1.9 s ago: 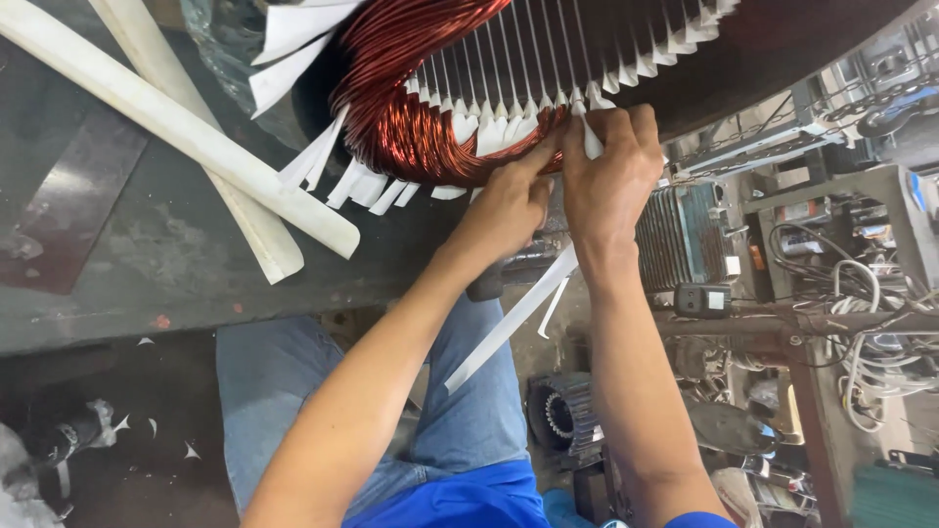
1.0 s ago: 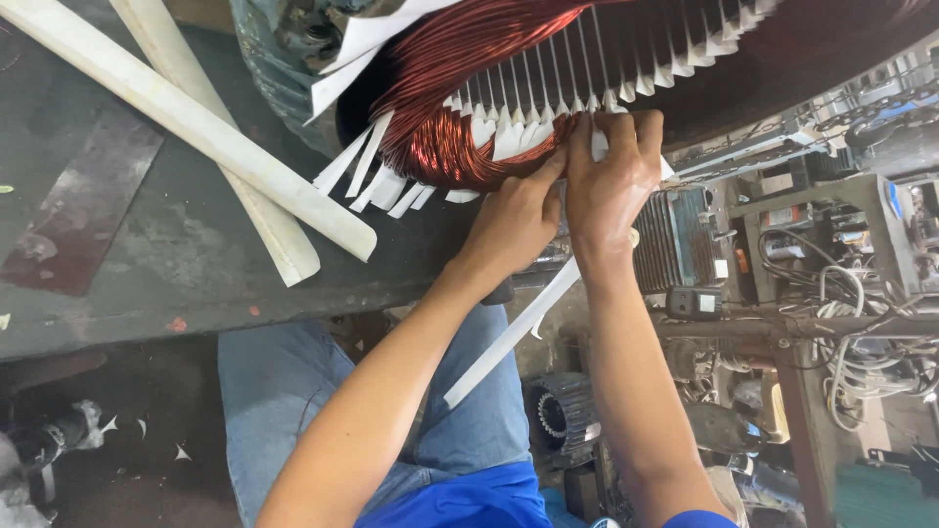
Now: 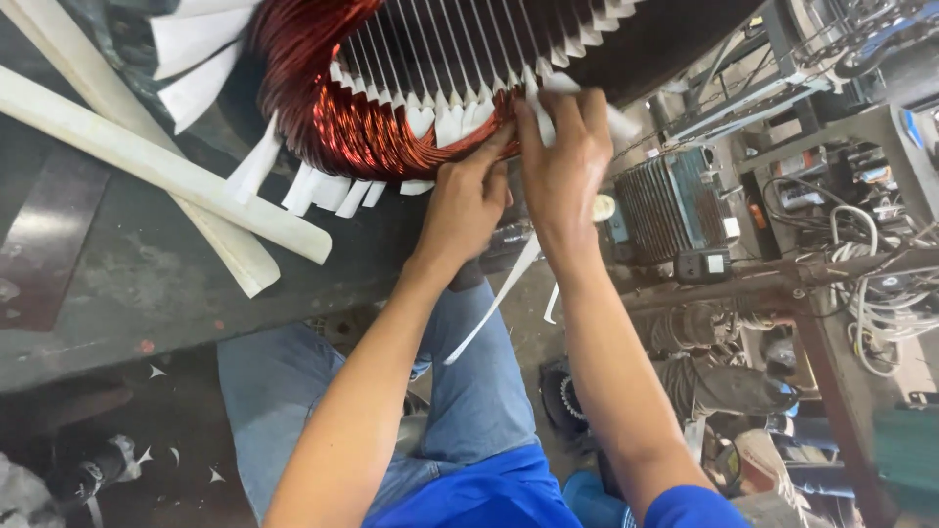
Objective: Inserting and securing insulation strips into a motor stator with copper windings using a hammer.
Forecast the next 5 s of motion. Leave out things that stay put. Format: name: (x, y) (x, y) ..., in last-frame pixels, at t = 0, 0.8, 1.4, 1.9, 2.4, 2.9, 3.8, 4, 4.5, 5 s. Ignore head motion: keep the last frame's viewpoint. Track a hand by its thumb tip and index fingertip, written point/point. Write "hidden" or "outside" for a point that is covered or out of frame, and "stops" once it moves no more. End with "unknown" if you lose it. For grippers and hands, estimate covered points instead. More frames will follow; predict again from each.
white insulation paper strip: (509, 282) (535, 288) (546, 124) stops

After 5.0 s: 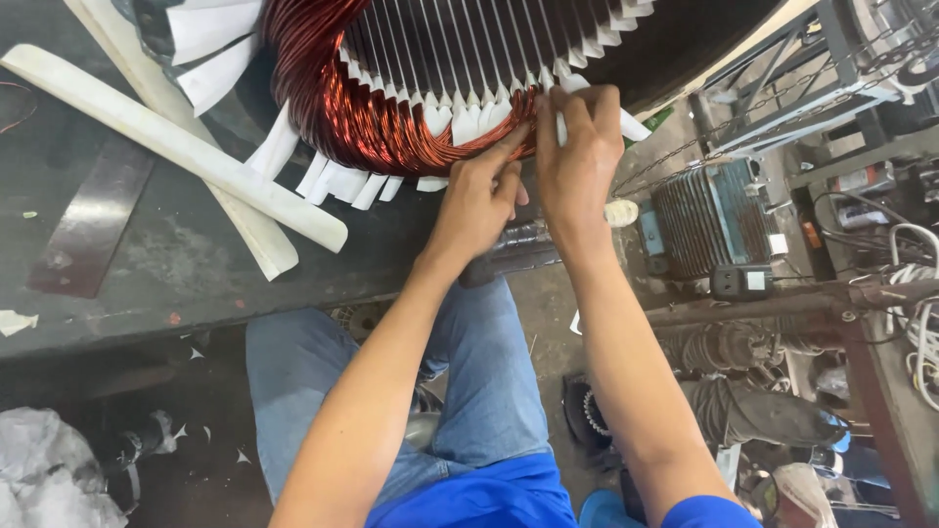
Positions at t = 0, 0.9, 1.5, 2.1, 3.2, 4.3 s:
white insulation paper strip: (560, 126) (561, 122) (576, 137) stops
white insulation paper strip: hidden hidden hidden outside outside (551, 328)
left hand: (518, 172)/(527, 123) (517, 172)/(530, 130) (521, 169)/(536, 129) (333, 316)/(339, 295) outside (550, 263)/(538, 229)
right hand: (545, 100)/(557, 98) (540, 95)/(555, 93) (694, 181)/(678, 170) (527, 255)/(518, 244) (325, 441)/(300, 406) (560, 294)/(575, 265)

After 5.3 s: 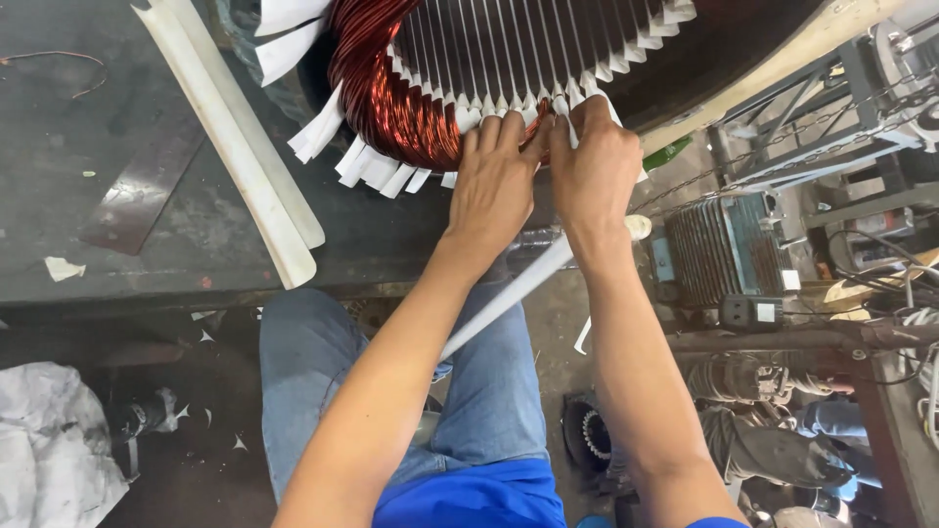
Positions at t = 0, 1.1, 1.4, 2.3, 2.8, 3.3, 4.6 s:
white insulation paper strip: (516, 290) (550, 293) (527, 279) (562, 114) (565, 121) (561, 113) (569, 120)
left hand: (523, 158)/(549, 112) (517, 160)/(529, 150) (516, 160)/(526, 152) (513, 165)/(527, 143) (515, 161)/(527, 148) (514, 161)/(526, 149) (513, 161)/(525, 138)
right hand: (563, 111)/(576, 127) (544, 117)/(565, 122) (545, 104)/(562, 111) (556, 122)/(572, 137) (543, 109)/(561, 112) (548, 122)/(564, 124) (554, 103)/(562, 122)

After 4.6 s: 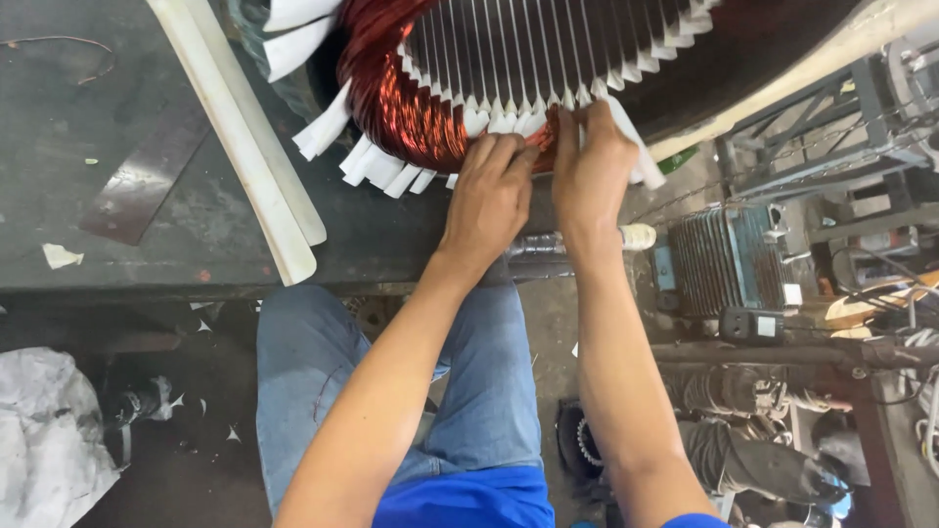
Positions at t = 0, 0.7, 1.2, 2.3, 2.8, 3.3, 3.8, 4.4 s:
white insulation paper strip: (580, 129) (581, 147) (585, 160) stops
white insulation paper strip: hidden hidden hidden outside outside (521, 253) (565, 227) (513, 295)
left hand: (521, 168)/(535, 146) (524, 170)/(540, 152) (464, 249)/(485, 231) outside outside (490, 268)/(505, 254) (552, 187)/(546, 160) (537, 159)/(541, 136)
right hand: (566, 111)/(573, 130) (565, 134)/(581, 125) (459, 384)/(460, 353) (117, 368)/(60, 338) outside (552, 244)/(539, 211) (550, 210)/(566, 194) (558, 132)/(571, 144)

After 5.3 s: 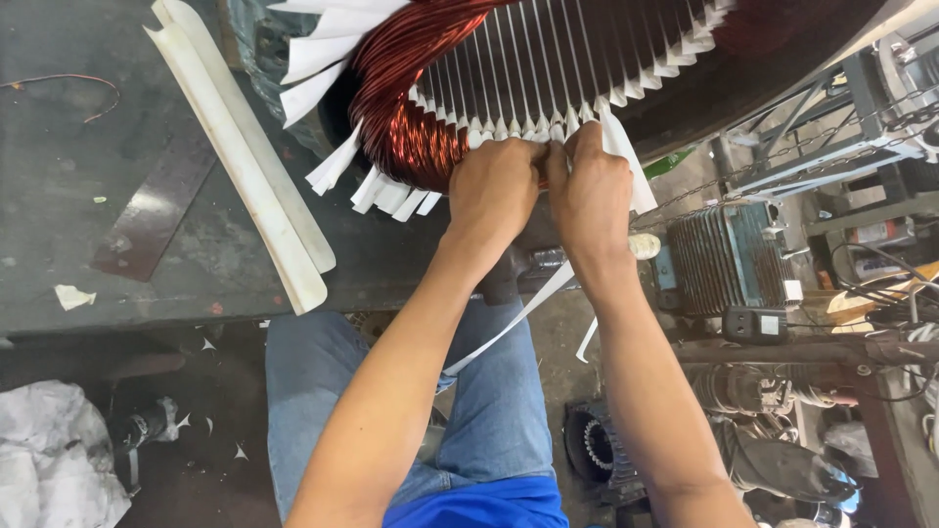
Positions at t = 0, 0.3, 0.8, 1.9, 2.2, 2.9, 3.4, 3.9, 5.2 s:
white insulation paper strip: (521, 315) (522, 316) (508, 323) (559, 160) (554, 302) (562, 147) (557, 304) (564, 296) (539, 141)

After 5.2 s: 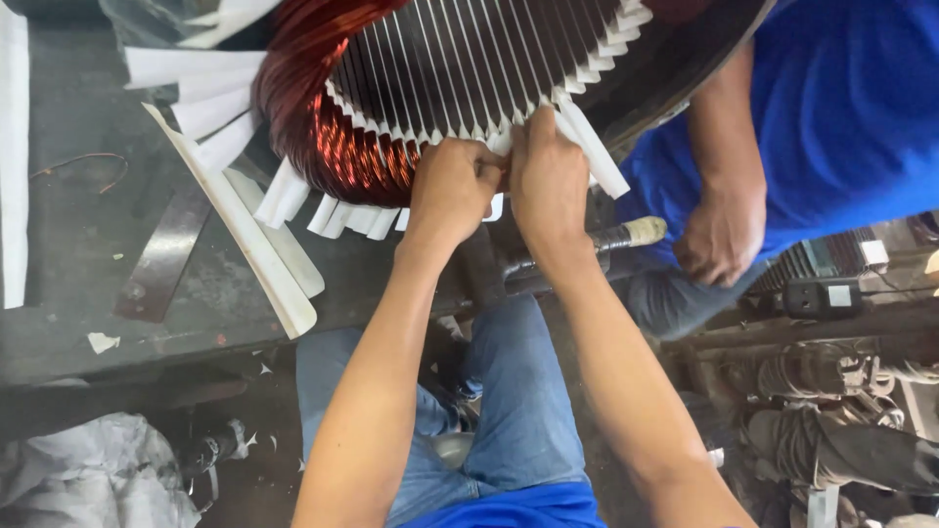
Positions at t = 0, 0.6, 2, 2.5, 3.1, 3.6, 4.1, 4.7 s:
white insulation paper strip: (505, 139) (503, 138) (544, 175) (544, 175) (544, 175) (544, 175) (544, 175) hidden
hammer with taped handle: (524, 264) (524, 264) (524, 264) (524, 264) (576, 244) (540, 342) (576, 373) (543, 183)
flat dark brown plate: (163, 252) (163, 252) (163, 252) (163, 252) (163, 252) (103, 359) (393, 328) (414, 117)
left hand: (496, 170)/(508, 171) (494, 173)/(504, 168) (497, 244)/(479, 197) (457, 285)/(450, 245) (231, 357)/(145, 311) (86, 476)/(83, 452) (390, 432)/(376, 432) (426, 183)/(435, 198)
right hand: (518, 134)/(531, 140) (514, 128)/(528, 135) (540, 341)/(535, 328) (536, 343)/(532, 329) (609, 290)/(593, 235) (542, 398)/(552, 368) (578, 459)/(571, 410) (569, 237)/(585, 144)

